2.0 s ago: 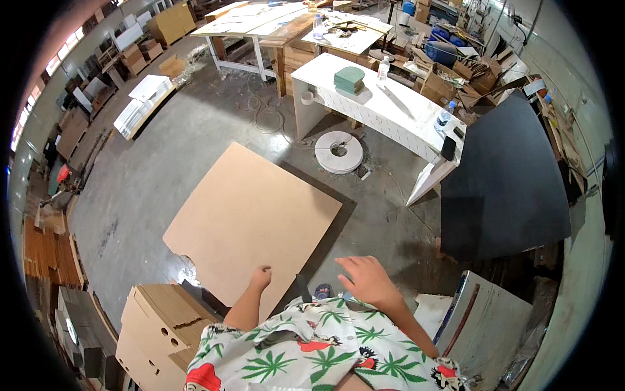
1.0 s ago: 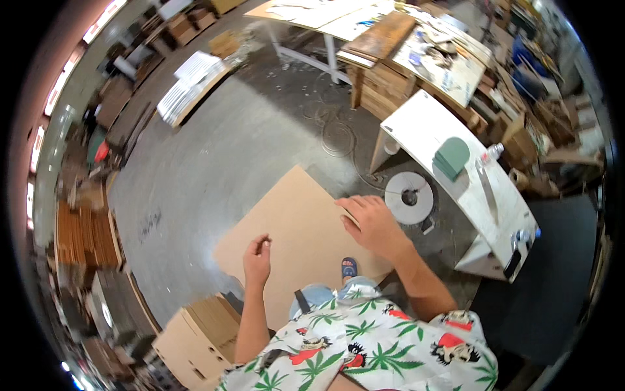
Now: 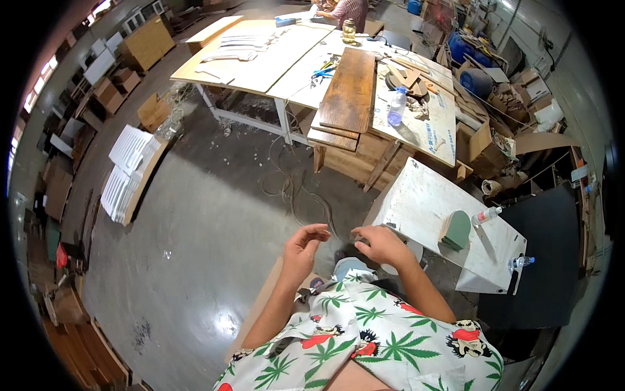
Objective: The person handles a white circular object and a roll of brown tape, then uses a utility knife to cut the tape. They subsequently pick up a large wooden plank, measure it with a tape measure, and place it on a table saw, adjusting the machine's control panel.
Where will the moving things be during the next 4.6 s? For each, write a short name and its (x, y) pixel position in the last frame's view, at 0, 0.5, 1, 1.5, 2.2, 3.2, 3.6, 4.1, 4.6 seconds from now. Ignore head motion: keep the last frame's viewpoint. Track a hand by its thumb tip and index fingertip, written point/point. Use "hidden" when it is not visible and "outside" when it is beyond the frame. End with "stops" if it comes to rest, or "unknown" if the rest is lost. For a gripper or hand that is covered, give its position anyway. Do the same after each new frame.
brown wood-grain plank: (349, 89) (349, 89) (350, 92) (346, 89) (344, 98) (340, 127) (337, 147) (327, 173) (365, 229)
stack of brown wood-grain planks: (346, 99) (346, 99) (350, 102) (347, 98) (344, 105) (340, 134) (336, 153) (351, 182) (389, 244)
left hand: (317, 241)/(324, 227) (304, 150)/(307, 144) (317, 130)/(317, 125) (319, 131)/(325, 127) (316, 135)/(318, 138) (331, 125)/(335, 131) (331, 103)/(338, 115) (323, 116)/(339, 132) (374, 157)/(388, 181)
right hand: (359, 245)/(356, 232) (357, 135)/(367, 128) (361, 135)/(372, 129) (351, 137)/(366, 132) (347, 147)/(367, 160) (337, 196)/(336, 209) (333, 217)/(326, 228) (305, 304)/(321, 306) (273, 346)/(289, 349)

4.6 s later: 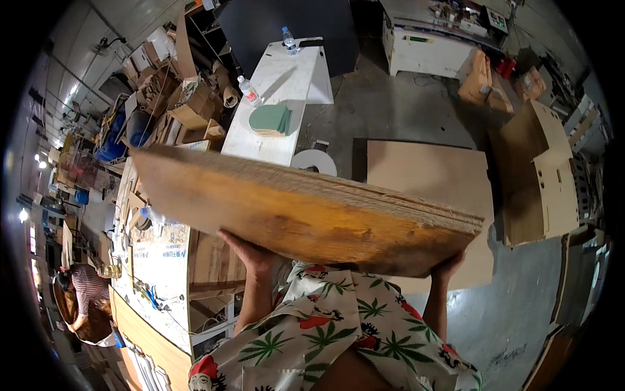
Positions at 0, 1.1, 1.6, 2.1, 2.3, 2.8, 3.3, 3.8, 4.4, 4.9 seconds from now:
brown wood-grain plank: (303, 220) (315, 78) (289, 82) (290, 95) (286, 90) (287, 91) (320, 89) (371, 72) (425, 43) (422, 29)
stack of brown wood-grain planks: (311, 186) hidden hidden (284, 83) (282, 81) (266, 65) stops
left hand: (218, 233)/(241, 209) (300, 83)/(310, 85) (293, 82)/(300, 89) (271, 97)/(260, 110) (287, 98)/(279, 111) (309, 107)/(309, 111) (331, 100)/(331, 105) (336, 90)/(348, 91) (378, 27)/(384, 23) (395, 19)/(403, 21)
right hand: (464, 251)/(458, 235) (410, 81)/(413, 93) (356, 68)/(369, 83) (359, 81)/(369, 94) (351, 81)/(362, 69) (350, 88)/(360, 76) (394, 83)/(397, 95) (467, 85)/(461, 95) (504, 71)/(496, 59) (495, 68)/(490, 67)

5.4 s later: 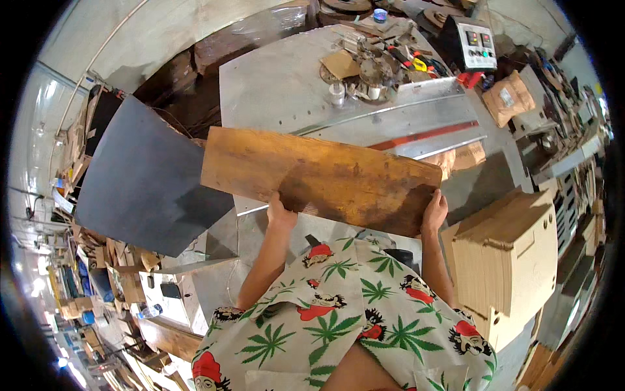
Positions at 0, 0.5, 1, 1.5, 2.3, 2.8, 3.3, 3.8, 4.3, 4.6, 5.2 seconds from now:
brown wood-grain plank: (320, 179) (319, 171) (317, 159) (316, 158) (318, 167) (328, 166) (331, 172) stops
red and black utility knife: (430, 66) (430, 66) (430, 66) (430, 66) (430, 66) (419, 64) (422, 52) (437, 109) (423, 146) (410, 158) (403, 131)
left hand: (275, 187)/(285, 182) (334, 202)/(332, 210) (328, 173)/(318, 150) (330, 172)/(319, 148) (324, 183)/(313, 158) (333, 167)/(308, 151) (327, 166)/(300, 152) stops
right hand: (438, 189)/(432, 195) (422, 163)/(433, 161) (363, 155)/(371, 134) (370, 144)/(382, 129) (391, 145)/(403, 134) (420, 68)/(426, 66) (421, 58)/(425, 56) (444, 109)/(439, 108) (434, 146)/(418, 145) (420, 155)/(413, 157) (407, 135)/(396, 130)

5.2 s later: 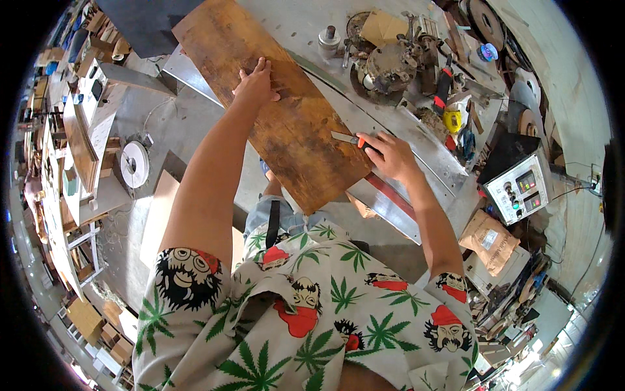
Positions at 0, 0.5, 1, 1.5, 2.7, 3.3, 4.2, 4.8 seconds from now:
brown wood-grain plank: (273, 106) (272, 105) (272, 106) (273, 106) (259, 88) (256, 81) (257, 85) (270, 98)
red and black utility knife: (365, 144) (355, 126) (357, 132) (357, 127) (451, 177) (453, 138) (457, 141) (460, 144)
yellow tape measure: (452, 120) (452, 120) (452, 120) (452, 120) (452, 120) (452, 120) (452, 118) (482, 146)
left hand: (275, 97)/(268, 60) (275, 96)/(268, 59) (276, 97)/(267, 61) (273, 96)/(270, 60) (273, 87)/(271, 52) (265, 81)/(266, 52) (275, 111)/(274, 84) (295, 157)/(295, 143)
right hand: (366, 151)/(362, 135) (356, 133)/(352, 123) (357, 135)/(354, 127) (355, 129)/(352, 122) (446, 172)/(438, 170) (446, 138)/(441, 142) (454, 127)/(463, 121) (476, 145)/(486, 140)

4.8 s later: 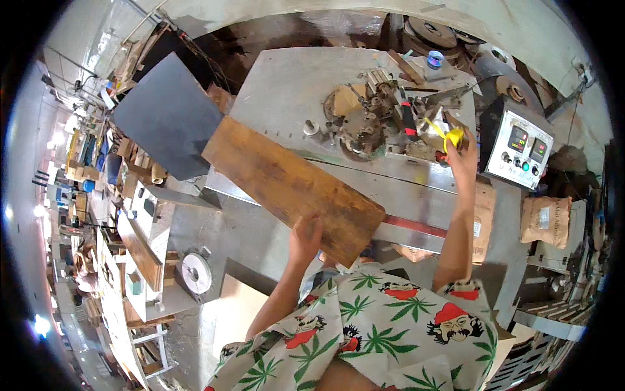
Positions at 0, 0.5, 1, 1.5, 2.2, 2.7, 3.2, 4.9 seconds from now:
yellow tape measure: (453, 138) (397, 219) (353, 219) (343, 214) (363, 240) (370, 218) (389, 224) (374, 267)
left hand: (317, 222)/(315, 213) (379, 211)/(384, 198) (340, 221)/(335, 216) (313, 194)/(305, 191) (222, 141)/(216, 140) (277, 159)/(283, 153) (275, 140)/(277, 137) (271, 133)/(264, 132)
right hand: (447, 141)/(457, 131) (410, 198)/(387, 207) (347, 233)/(371, 190) (342, 224)/(347, 207) (374, 250)/(378, 243) (376, 222)/(380, 215) (403, 227)/(402, 221) (375, 268)/(383, 266)

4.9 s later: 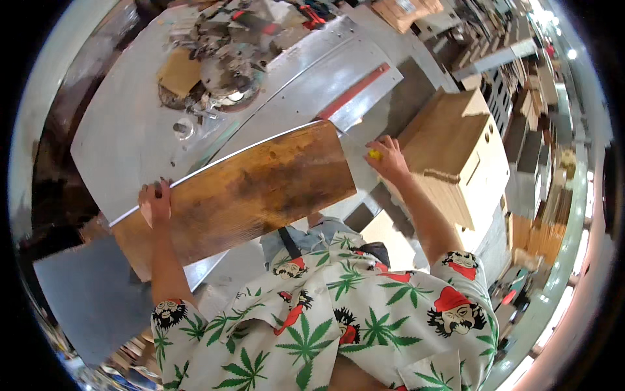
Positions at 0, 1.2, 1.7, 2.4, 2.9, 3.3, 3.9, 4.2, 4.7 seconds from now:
brown wood-grain plank: (239, 197) (239, 197) (239, 197) (239, 197) (239, 197) (239, 197) (239, 197) (232, 200) (228, 212)
yellow tape measure: (375, 154) (364, 204) (363, 204) (363, 202) (382, 202) (403, 201) (338, 76) (287, 15) (310, 17)
left hand: (163, 183)/(158, 190) (169, 175)/(162, 185) (169, 174)/(162, 185) (169, 173)/(162, 181) (175, 175)/(168, 179) (192, 200)/(185, 198) (339, 161)/(337, 148) (312, 206)/(300, 201) (299, 204)/(281, 208)
right hand: (370, 156)/(371, 148) (365, 207)/(369, 206) (363, 205)/(367, 204) (363, 205)/(368, 203) (377, 201)/(382, 197) (395, 179)/(398, 175) (339, 33)/(328, 57) outside/(284, 7) (327, 4)/(332, 1)

